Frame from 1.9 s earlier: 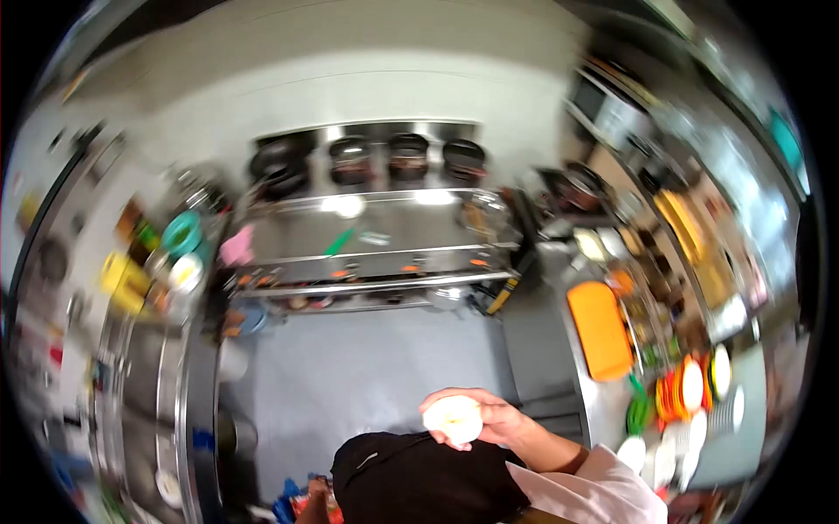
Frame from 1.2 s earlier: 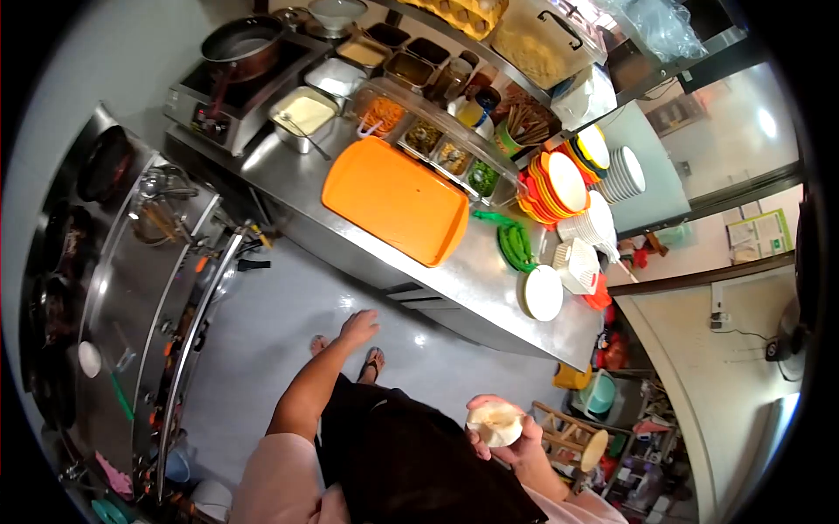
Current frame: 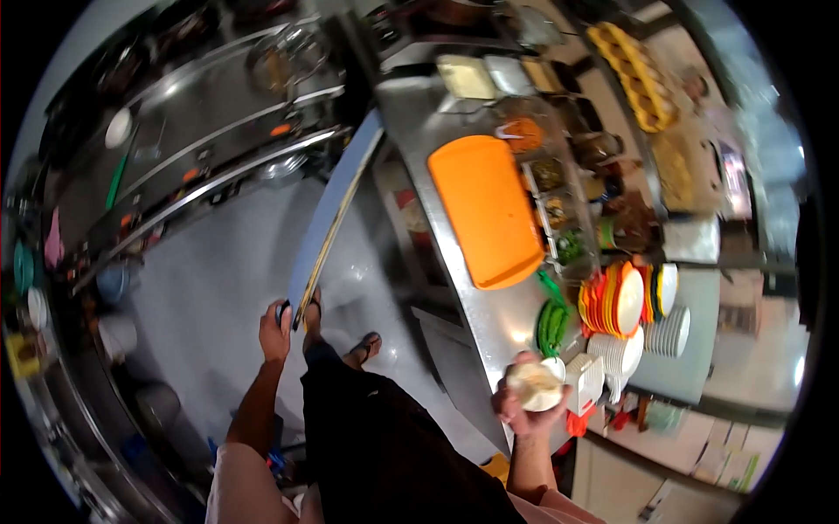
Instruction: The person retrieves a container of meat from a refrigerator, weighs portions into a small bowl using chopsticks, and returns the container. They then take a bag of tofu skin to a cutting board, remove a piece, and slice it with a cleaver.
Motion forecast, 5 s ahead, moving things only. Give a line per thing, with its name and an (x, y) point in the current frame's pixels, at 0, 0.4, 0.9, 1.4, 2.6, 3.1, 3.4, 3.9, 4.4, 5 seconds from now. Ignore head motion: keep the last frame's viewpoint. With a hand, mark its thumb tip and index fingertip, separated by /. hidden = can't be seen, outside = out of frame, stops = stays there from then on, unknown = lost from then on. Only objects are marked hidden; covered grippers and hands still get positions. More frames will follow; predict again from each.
peeled, partly eaten pear: (534, 386) (504, 329) (471, 355) (478, 369) (478, 357) (465, 347) (454, 341) (486, 343) (469, 339) (227, 244)
clear lidded container of pink meat: hidden hidden hidden hidden hidden (402, 242) (396, 242) (369, 258) (186, 253) (85, 192)
left hand: (287, 310)/(281, 302) (385, 280)/(386, 272) (444, 229)/(441, 224) (438, 235)/(437, 230) (426, 223)/(413, 216) (403, 243)/(370, 237) (398, 245)/(365, 233) (355, 267)/(324, 248) (160, 278)/(157, 273) (73, 209)/(82, 210)
right hand: (578, 386)/(521, 358) (530, 323)/(491, 307) (499, 357)/(462, 337) (501, 373)/(470, 352) (484, 353)/(466, 353) (488, 345)/(451, 332) (480, 338)/(442, 326) (521, 339)/(472, 323) (515, 332)/(457, 309) (236, 217)/(238, 227)

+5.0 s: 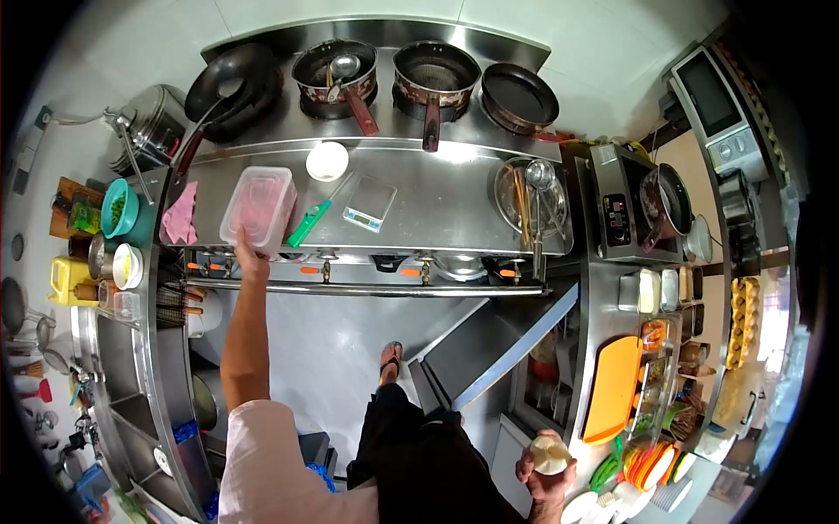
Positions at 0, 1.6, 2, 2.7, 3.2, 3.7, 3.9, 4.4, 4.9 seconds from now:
peeled, partly eaten pear: (548, 455) hidden hidden (607, 483) (613, 490) (607, 470) (608, 461) stops
plastic bag of tofu skin: hidden hidden hidden (519, 410) (466, 261) (459, 201) stops
left hand: (240, 225)/(246, 224) (535, 367)/(534, 361) (535, 368)/(534, 363) (529, 418)/(527, 412) (512, 265)/(503, 256) (498, 244)/(499, 227) (545, 372)/(547, 367) (531, 329)/(524, 323) (528, 327)/(519, 324)
right hand: (580, 459)/(543, 434) (598, 475)/(584, 461) (599, 474)/(584, 461) (626, 483)/(604, 472) (631, 491)/(611, 475) (625, 474)/(604, 457) (624, 464)/(607, 449) (597, 473)/(587, 468) (585, 480)/(576, 483)

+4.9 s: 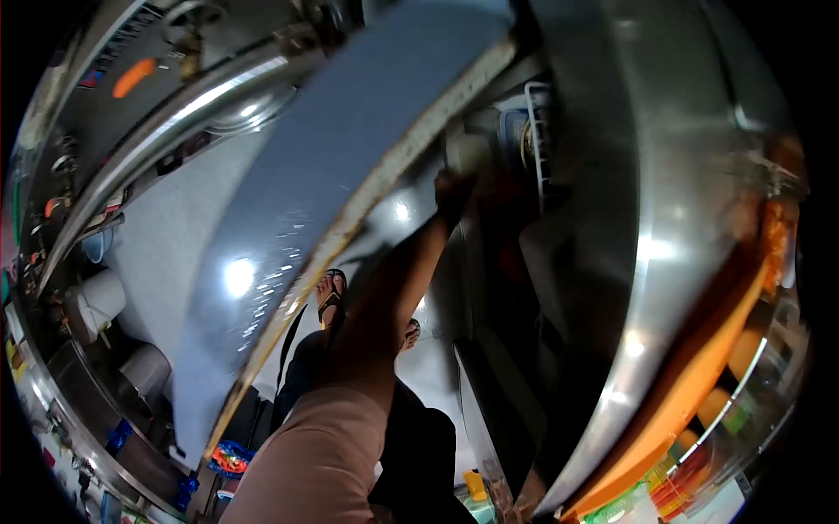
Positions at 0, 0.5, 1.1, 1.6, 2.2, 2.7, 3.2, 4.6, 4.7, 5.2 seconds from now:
small plastic tub of minced garlic: (468, 151) (344, 502) (224, 504) (72, 432) (46, 405) hidden hidden hidden (29, 369) (27, 354)
small translucent plastic lid: hidden (359, 469) (229, 487) (75, 423) (48, 401) hidden hidden hidden (29, 368) (26, 354)
left hand: (471, 187)/(455, 184) (333, 500)/(308, 453) (206, 505)/(209, 482) (70, 446)/(75, 423) (47, 414)/(53, 407) unknown

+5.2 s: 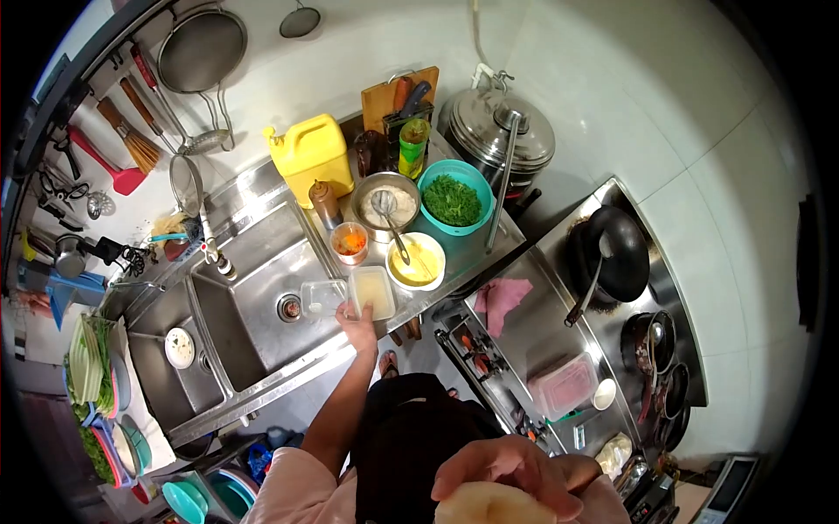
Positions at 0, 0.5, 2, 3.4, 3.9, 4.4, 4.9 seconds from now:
peeled, partly eaten pear: (490, 506) (416, 461) (310, 335) (501, 342) (512, 341) stops
empty clear plastic tub: (323, 299) (313, 308) (184, 281) (180, 272) stops
left hand: (367, 303)/(348, 301) (337, 317)/(333, 314) (187, 295)/(186, 293) (370, 307)/(361, 315) stops
right hand: (585, 503)/(421, 486) (486, 460)/(384, 427) (330, 340)/(307, 323) (546, 347)/(488, 318) (554, 346)/(499, 320) stops

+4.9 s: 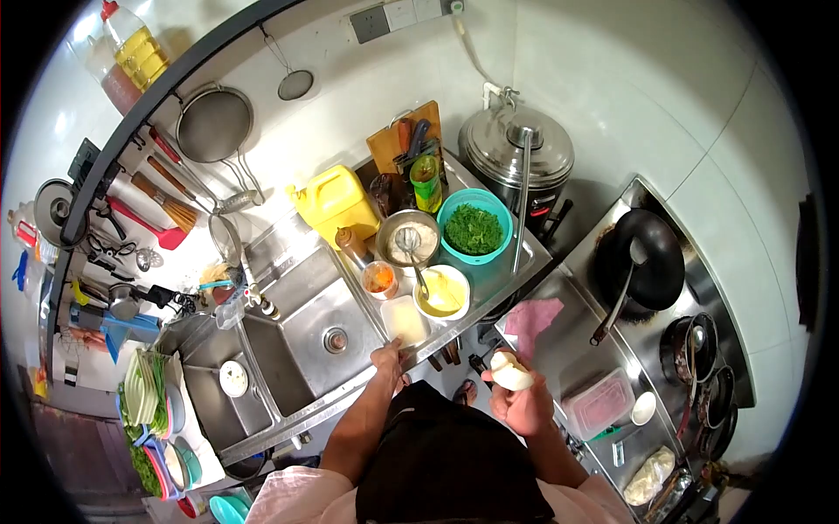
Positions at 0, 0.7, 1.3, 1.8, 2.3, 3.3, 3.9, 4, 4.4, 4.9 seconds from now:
peeled, partly eaten pear: (510, 373) (514, 366) (452, 359) (354, 364) (328, 394) (331, 406) (330, 398) stops
small translucent plastic lid: (404, 321) (400, 317) (264, 368) (55, 338) (65, 316) (212, 318) (209, 320) (208, 319) (216, 317) (219, 317)
left hand: (400, 337)/(399, 345) (395, 333)/(393, 339) (281, 380)/(285, 380) (73, 366)/(71, 360) (80, 355)/(72, 356) (229, 321)/(234, 321) (224, 317)/(232, 320) (223, 316)/(231, 320) (229, 316)/(237, 319) (234, 312)/(238, 317)
right hand: (548, 375)/(499, 354) (550, 368)/(505, 348) (473, 356)/(441, 350) (353, 383)/(351, 363) (326, 406)/(324, 382) (328, 412)/(340, 386) (332, 404)/(335, 384) (327, 405)/(330, 383) (336, 401)/(324, 384) (330, 405)/(329, 384)

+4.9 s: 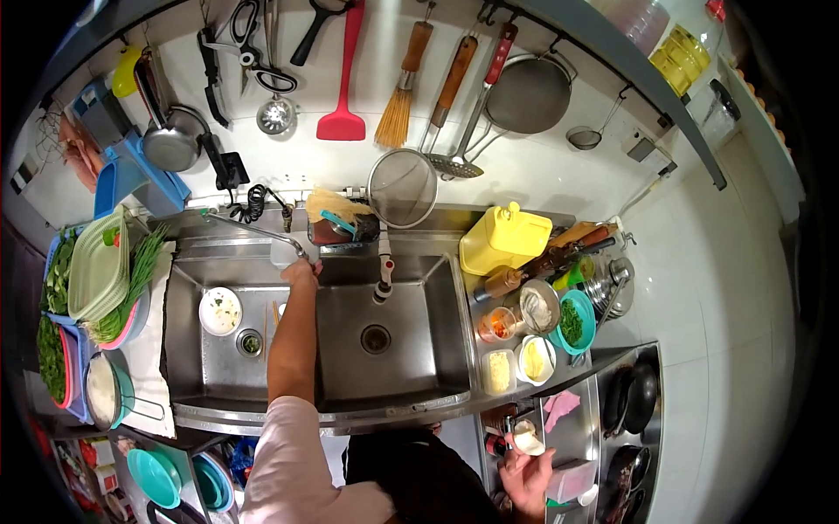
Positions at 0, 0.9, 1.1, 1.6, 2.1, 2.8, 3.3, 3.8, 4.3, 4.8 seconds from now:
peeled, partly eaten pear: (527, 439) (566, 453) (587, 476) hidden hidden hidden hidden hidden hidden hidden
small translucent plastic lid: (292, 252) (327, 267) (327, 267) hidden hidden hidden hidden hidden hidden hidden
left hand: (305, 254)/(303, 262) (380, 349)/(368, 342) (446, 375)/(437, 362) (538, 481)/(542, 471) outside outside outside outside (472, 459)/(469, 454) (556, 473)/(553, 467)
right hand: (558, 447)/(527, 426) (564, 475)/(579, 434) (580, 500)/(597, 458) unknown

